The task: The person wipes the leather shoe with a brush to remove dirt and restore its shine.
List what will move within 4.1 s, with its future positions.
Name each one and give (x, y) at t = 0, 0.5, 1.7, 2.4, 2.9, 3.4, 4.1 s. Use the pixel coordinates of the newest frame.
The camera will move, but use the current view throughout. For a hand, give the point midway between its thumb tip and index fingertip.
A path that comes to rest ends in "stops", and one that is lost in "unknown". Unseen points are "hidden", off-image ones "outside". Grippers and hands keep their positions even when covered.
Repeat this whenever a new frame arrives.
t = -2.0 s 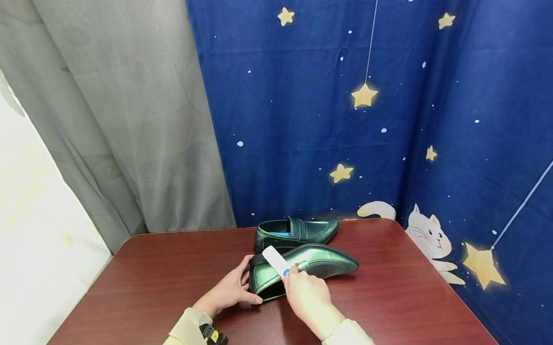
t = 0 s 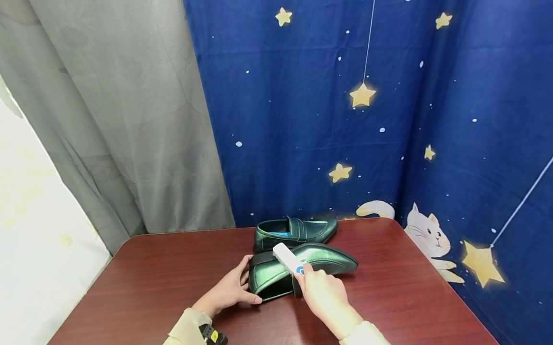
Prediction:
white shoe brush: (293, 264) (298, 262) (356, 267) (363, 270) (366, 267) (374, 267) (373, 277)
left hand: (255, 278) (255, 279) (254, 277) (255, 278) (255, 275) (254, 268) (255, 260)
right hand: (297, 277) (303, 275) (357, 282) (365, 286) (368, 283) (377, 282) (375, 294)

